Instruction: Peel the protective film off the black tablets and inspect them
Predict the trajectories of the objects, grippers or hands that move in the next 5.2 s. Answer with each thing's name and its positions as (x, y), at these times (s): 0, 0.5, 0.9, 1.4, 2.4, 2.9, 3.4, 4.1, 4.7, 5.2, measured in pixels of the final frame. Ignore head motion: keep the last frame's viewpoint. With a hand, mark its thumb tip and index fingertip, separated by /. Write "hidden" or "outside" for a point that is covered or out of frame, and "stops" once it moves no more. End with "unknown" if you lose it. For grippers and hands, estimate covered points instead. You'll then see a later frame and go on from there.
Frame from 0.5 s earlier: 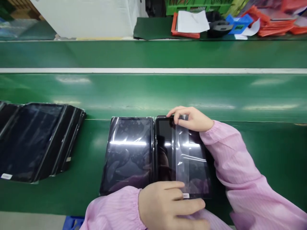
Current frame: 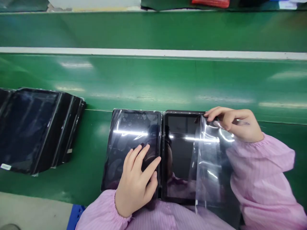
clear protective film with white label: (216, 171) (225, 162) (238, 168) (211, 180) (191, 167) (185, 163) (183, 170) (151, 142) (156, 148) (156, 147)
left hand: (152, 168)/(159, 158) (156, 170)/(163, 155) (153, 169)/(163, 155) (164, 178)/(165, 156) (162, 174)/(167, 163) (161, 172)/(166, 154) (162, 166)/(163, 151) (158, 164)/(163, 152) (156, 162)/(165, 152) (156, 162)/(165, 152)
right hand: (216, 122)/(229, 132) (228, 123)/(237, 135) (248, 148)/(255, 158) (261, 199)/(234, 202) unknown

